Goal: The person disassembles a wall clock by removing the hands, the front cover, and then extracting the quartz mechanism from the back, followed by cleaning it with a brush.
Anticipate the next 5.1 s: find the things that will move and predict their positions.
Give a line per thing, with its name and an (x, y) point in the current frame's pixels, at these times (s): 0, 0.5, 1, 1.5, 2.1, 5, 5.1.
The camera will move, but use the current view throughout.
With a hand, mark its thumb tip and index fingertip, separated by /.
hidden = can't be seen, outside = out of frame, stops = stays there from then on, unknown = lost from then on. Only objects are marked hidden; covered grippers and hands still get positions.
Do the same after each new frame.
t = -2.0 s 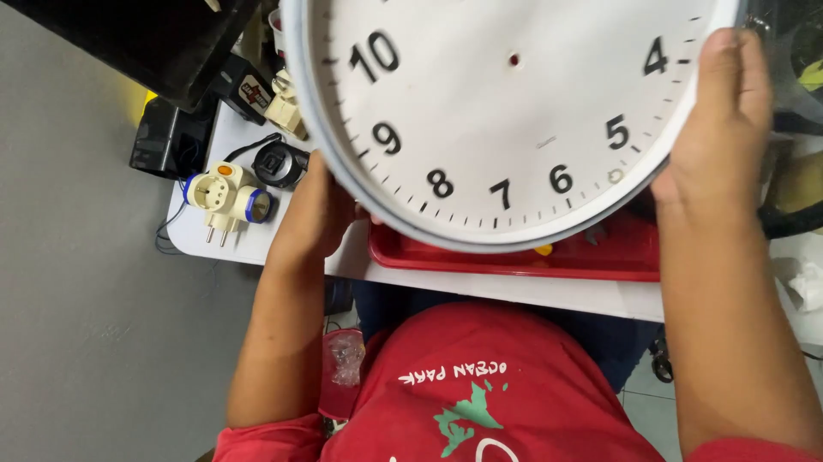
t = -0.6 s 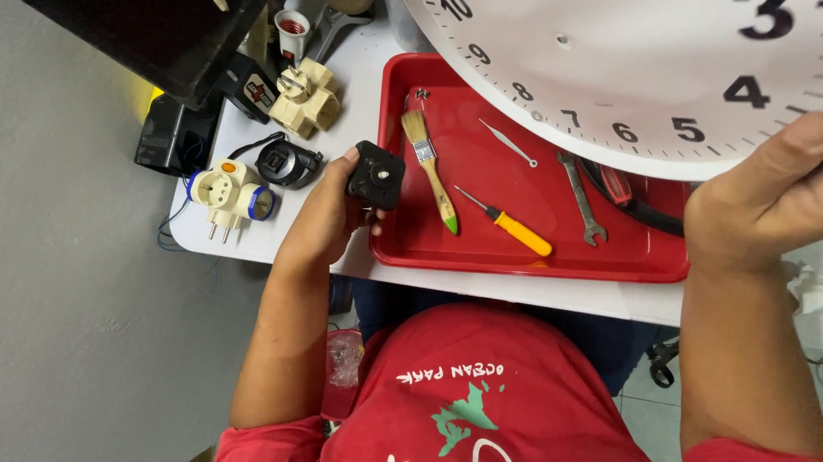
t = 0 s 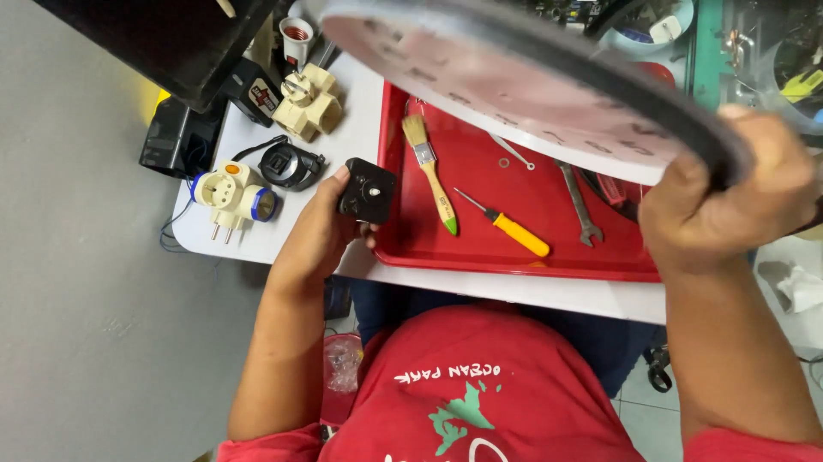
white clock face with body: (514, 92) (594, 121) (661, 144) (479, 143) (470, 151) (460, 146) (460, 146)
black quartz clock mechanism: (369, 191) (338, 188) (310, 167) (309, 184) (378, 199) (273, 256) (276, 260)
left hand: (346, 171)/(377, 199) (301, 179)/(350, 182) (286, 183)/(311, 154) (298, 208)/(303, 175) (387, 226)/(366, 190) (236, 294)/(267, 247) (242, 290)/(272, 250)

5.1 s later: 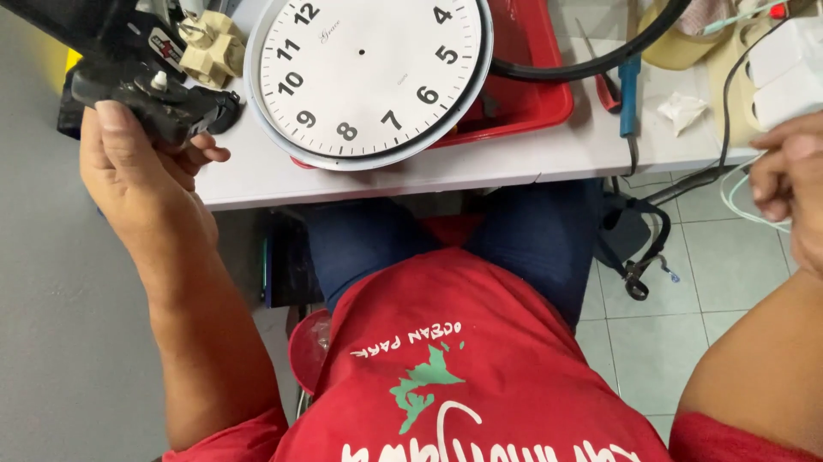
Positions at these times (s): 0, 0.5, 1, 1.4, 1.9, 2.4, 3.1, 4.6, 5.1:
black quartz clock mechanism: (152, 100) (189, 93) (243, 91) (233, 62) outside outside (259, 28) (268, 9) (271, 22)
black-rimmed clear clock cover: (559, 15) (559, 15) (559, 15) (559, 15) (559, 15) (559, 15) (559, 15) outside outside
left hand: (111, 110)/(154, 104) (163, 95)/(198, 80) (216, 86)/(247, 82) (201, 59)/(235, 54) outside outside (226, 8)/(269, 33) (264, 3)/(271, 23) (260, 14)/(271, 34)
right hand: (796, 136)/(767, 143) (686, 192)/(668, 201) (524, 230)/(511, 236) (445, 213)/(444, 217) (431, 223)/(429, 225) (461, 226)/(456, 225) (495, 245)/(486, 236) (759, 1)/(709, 46) unknown

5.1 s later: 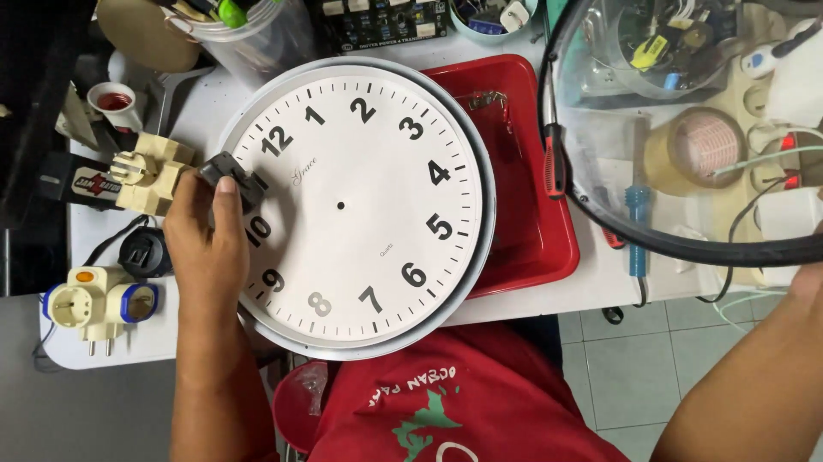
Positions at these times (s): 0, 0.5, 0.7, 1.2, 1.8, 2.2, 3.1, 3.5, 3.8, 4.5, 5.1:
black quartz clock mechanism: (233, 181) (205, 188) (204, 189) (194, 192) (205, 176) (199, 175) (200, 176) (198, 178) (198, 176) (176, 182) (242, 209)
black-rimmed clear clock cover: (652, 94) (690, 109) (684, 135) (484, 201) (405, 201) (393, 198) stops
small metal nut: hidden hidden hidden hidden hidden hidden hidden hidden (524, 61) (485, 100) (429, 157)
left hand: (219, 181)/(233, 188) (190, 189)/(197, 222) (191, 191)/(197, 222) (167, 192)/(201, 196) (190, 173)/(204, 180) (186, 175)/(199, 173) (188, 178)/(201, 196) (187, 181)/(199, 199) (187, 177)/(200, 200) (156, 184)/(181, 183) (213, 241)/(247, 195)

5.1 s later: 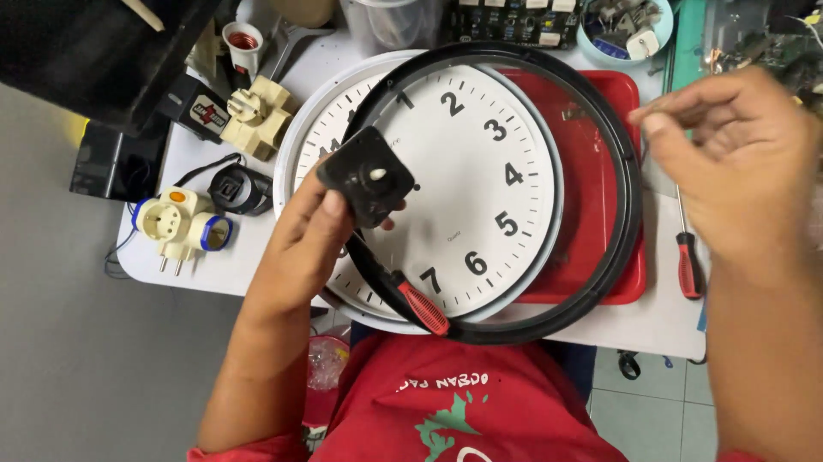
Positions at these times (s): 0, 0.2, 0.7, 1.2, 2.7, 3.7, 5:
black quartz clock mechanism: (368, 176) (409, 190) (430, 191) (430, 196) (437, 202) (436, 212) (296, 150)
small metal nut: (553, 168) (530, 187) (477, 197) (443, 205) (458, 199) (460, 202) (658, 215)
left hand: (340, 199)/(372, 163) (382, 218)/(410, 168) (405, 220)/(439, 186) (415, 224)/(444, 192) (433, 234)/(448, 188) (422, 225)/(450, 228) (282, 178)/(308, 149)
right hand: (648, 114)/(665, 108) (543, 200)/(547, 181) (481, 207)/(480, 189) (450, 211)/(442, 201) (465, 205)/(460, 198) (462, 211)/(462, 202) (670, 228)/(670, 220)

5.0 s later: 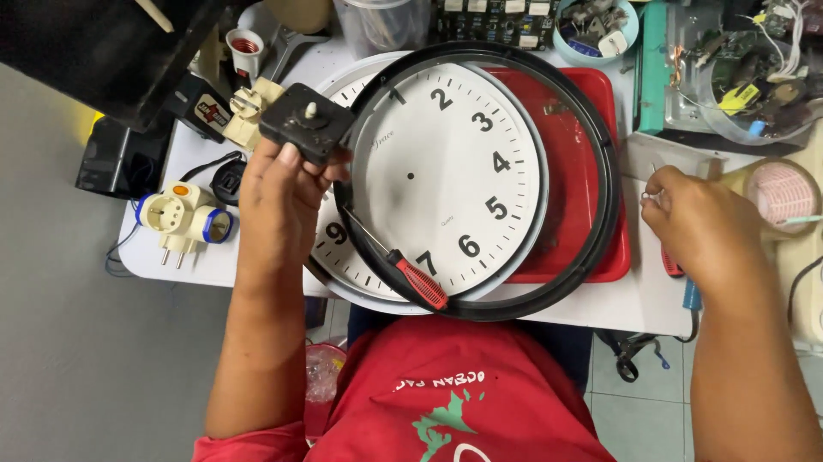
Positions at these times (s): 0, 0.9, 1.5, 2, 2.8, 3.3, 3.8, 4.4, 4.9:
white clock face with body: (410, 176) (410, 176) (410, 176) (410, 176) (410, 176) (410, 176) (410, 176) (391, 177) (352, 177)
black quartz clock mechanism: (307, 122) (279, 154) (269, 159) (248, 180) (275, 168) (243, 184) (278, 181) (237, 181) (175, 195)
black-rimmed clear clock cover: (478, 181) (478, 181) (478, 181) (478, 181) (478, 181) (479, 183) (454, 177) (403, 177) (354, 175)
red and black screwdriver: (405, 267) (407, 253) (675, 247) (659, 240) (659, 246) stops
left hand: (294, 148)/(317, 123) (274, 179)/(283, 152) (247, 184)/(270, 149) (194, 182)/(262, 157) (234, 177)/(278, 146) (210, 197)/(233, 164) (253, 192)/(273, 165) (212, 195)/(236, 166) (147, 212)/(185, 177)
right hand: (656, 206)/(655, 199) (409, 263)/(419, 258) (671, 263)/(686, 254) (652, 250)/(663, 248) (693, 219)/(711, 232) (610, 207)/(625, 196) (592, 214)/(599, 185) (521, 226)/(546, 168) (478, 228)/(493, 181)

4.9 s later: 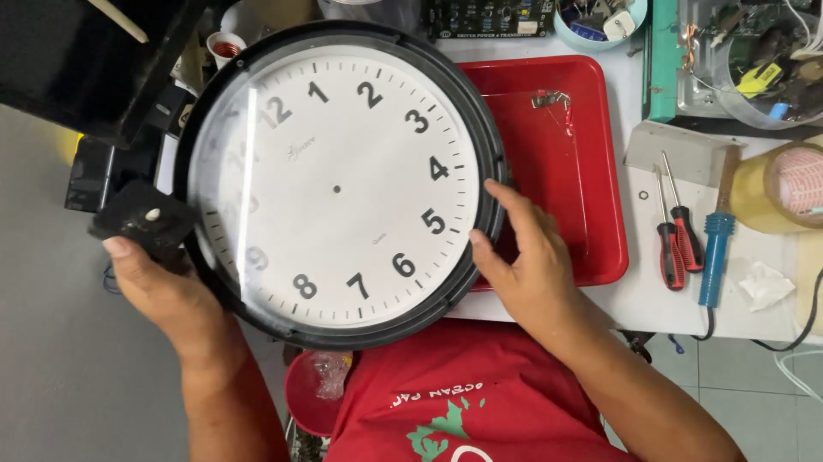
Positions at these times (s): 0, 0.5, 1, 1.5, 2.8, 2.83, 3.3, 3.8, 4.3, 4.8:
white clock face with body: (337, 189) (296, 194) (295, 194) (294, 193) (453, 203) (465, 203) (505, 198) stops
black quartz clock mechanism: (145, 221) (87, 230) (89, 235) (101, 232) (298, 223) (316, 222) (378, 214) (235, 214) (239, 189) (234, 188)
black-rimmed clear clock cover: (341, 185) (286, 193) (284, 191) (283, 190) (472, 204) (484, 204) (523, 200) (507, 192) stops
yellow screwdriver: hidden hidden (458, 247) (538, 202) hidden hidden hidden hidden hidden hidden
wooden paintbrush with green tip: hidden hidden hidden hidden (248, 189) (248, 189) (248, 189) (248, 189) (302, 194) (297, 195)
left hand: (111, 244)/(158, 197) (48, 259)/(79, 199) (52, 261)/(78, 195) (63, 262)/(94, 196) (277, 239)/(297, 209) (293, 236)/(310, 205) (371, 233)/(385, 212) (213, 228)/(240, 200) (194, 193)/(252, 199) (198, 193)/(247, 199)
right hand: (476, 236)/(491, 186) (414, 252)/(428, 202) (464, 256)/(473, 229) (542, 216)/(558, 217) (643, 210)/(635, 174) (652, 206)/(642, 178) (678, 197)/(675, 187) (728, 186)/(732, 239) (334, 262)/(343, 229) (332, 227)/(318, 215)

